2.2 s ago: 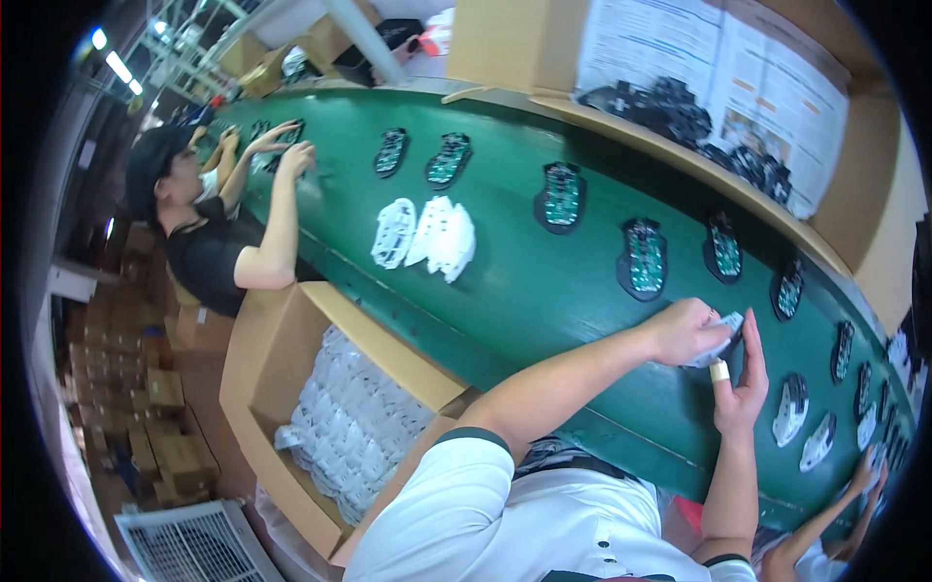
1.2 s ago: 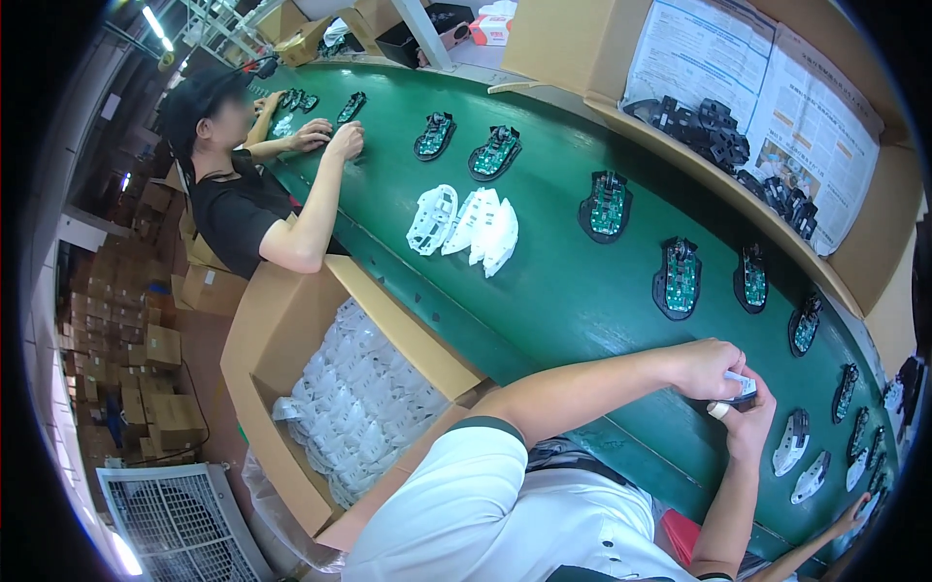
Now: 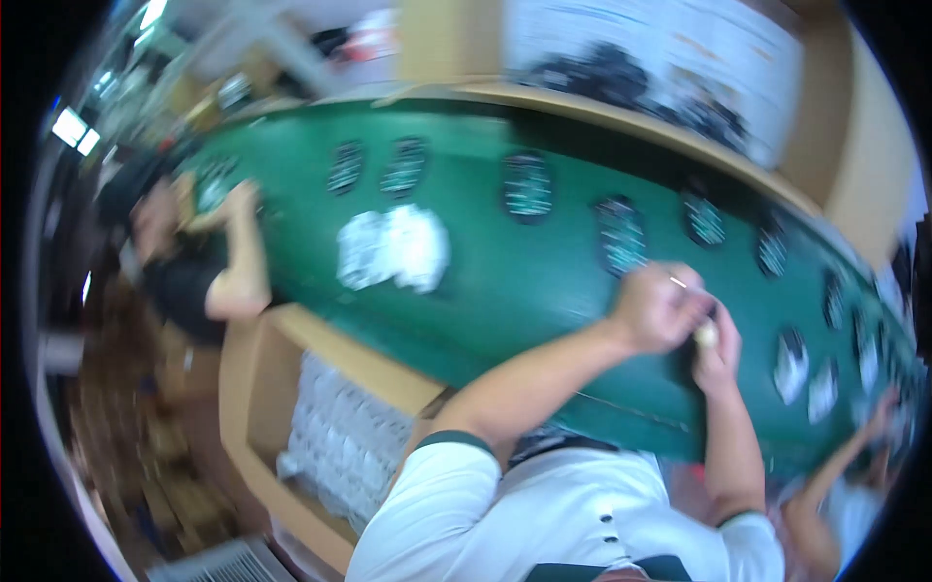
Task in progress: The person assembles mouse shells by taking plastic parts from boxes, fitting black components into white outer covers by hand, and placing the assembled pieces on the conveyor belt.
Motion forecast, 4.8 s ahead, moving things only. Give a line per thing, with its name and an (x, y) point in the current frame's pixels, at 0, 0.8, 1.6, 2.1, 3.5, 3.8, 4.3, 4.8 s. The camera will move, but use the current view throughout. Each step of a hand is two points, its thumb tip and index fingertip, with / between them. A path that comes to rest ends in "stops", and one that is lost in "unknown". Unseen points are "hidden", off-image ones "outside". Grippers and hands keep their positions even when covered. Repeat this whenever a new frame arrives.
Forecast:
white mouse shell with black insert: (702, 317) (671, 324) (667, 334) (663, 332) (686, 324) (674, 317) (670, 327) (690, 324)
left hand: (705, 297)/(691, 301) (671, 315)/(667, 307) (668, 352)/(666, 320) (666, 347)/(661, 314) (691, 341)/(700, 300) (673, 314)/(682, 306) (665, 316)/(675, 313) (680, 380)/(708, 333)
right hand: (700, 324)/(693, 296) (663, 341)/(669, 312) (650, 352)/(671, 312) (652, 352)/(665, 319) (713, 297)/(686, 277) (714, 303)/(681, 284) (687, 333)/(660, 298) (704, 297)/(695, 267)

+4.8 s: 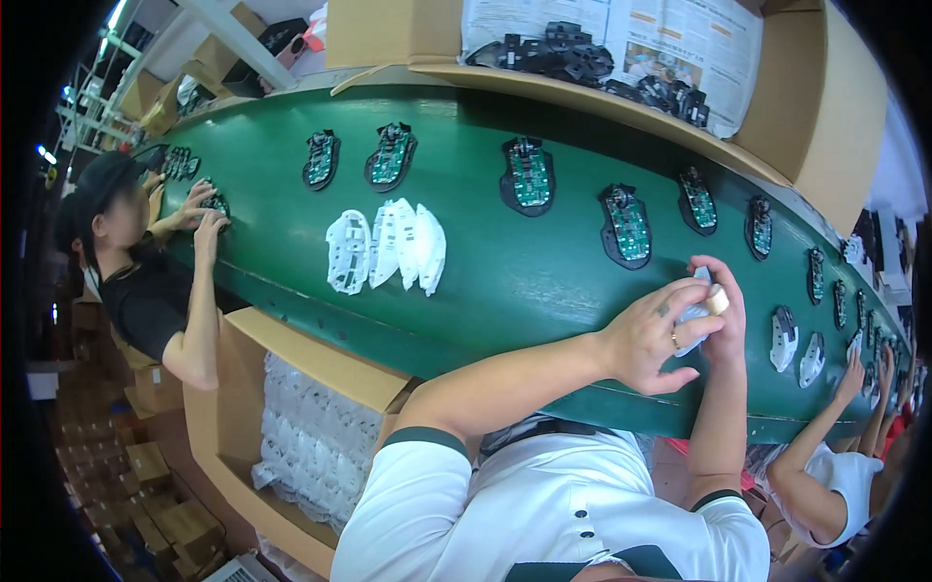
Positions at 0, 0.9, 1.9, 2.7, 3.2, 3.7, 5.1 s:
white mouse shell with black insert: (695, 313) (741, 333) stops
white mouse shell: (430, 249) (430, 249) (430, 249) (364, 232) (357, 228) (356, 215) (548, 266)
black plastic mouse component: hidden (568, 51) (696, 241) (671, 242) (607, 302) (605, 304) (598, 287)
left hand: (688, 367)/(720, 322) (682, 344)/(668, 341) (668, 342)/(662, 333) (387, 260)/(361, 204) (383, 247)/(347, 213) (374, 230)/(331, 217) (536, 281)/(532, 223)
right hand: (709, 287)/(697, 258) (571, 71)/(576, 42) (698, 248)/(698, 219) (668, 261)/(677, 225) (598, 325)/(601, 268) (604, 325)/(604, 281) (609, 305)/(600, 261)

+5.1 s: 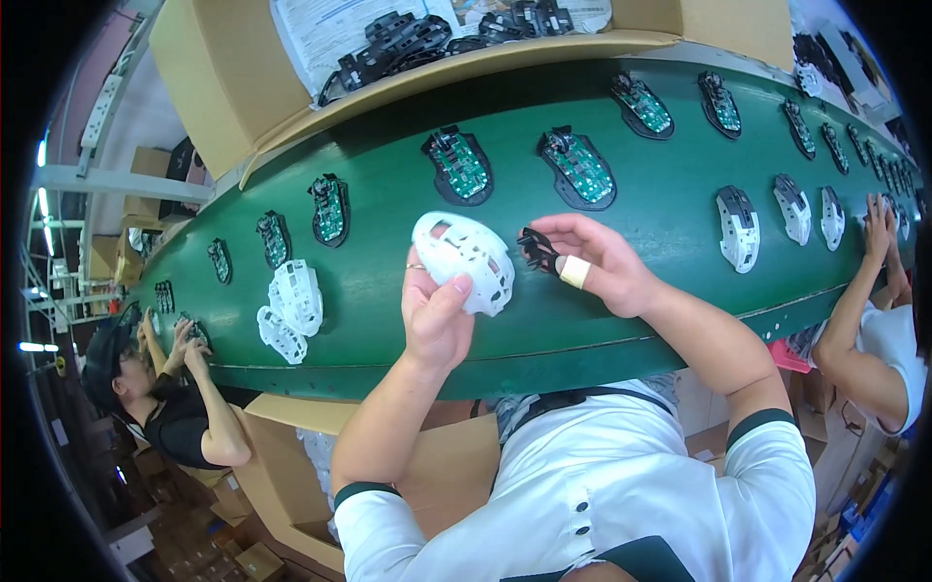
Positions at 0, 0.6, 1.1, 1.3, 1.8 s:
white mouse shell: (465, 262) (444, 285) (478, 309) (472, 318) (479, 296)
black plastic mouse component: (540, 252) (515, 274) (525, 294) (520, 306) (525, 291)
left hand: (463, 279)/(447, 218) (452, 322)/(422, 253) (502, 342)/(478, 290) (489, 324)/(476, 298) (478, 318)/(448, 257)
right hand: (558, 267)/(534, 224) (533, 273)/(505, 250) (512, 321)/(490, 285) (506, 338)/(487, 295) (509, 326)/(497, 262)

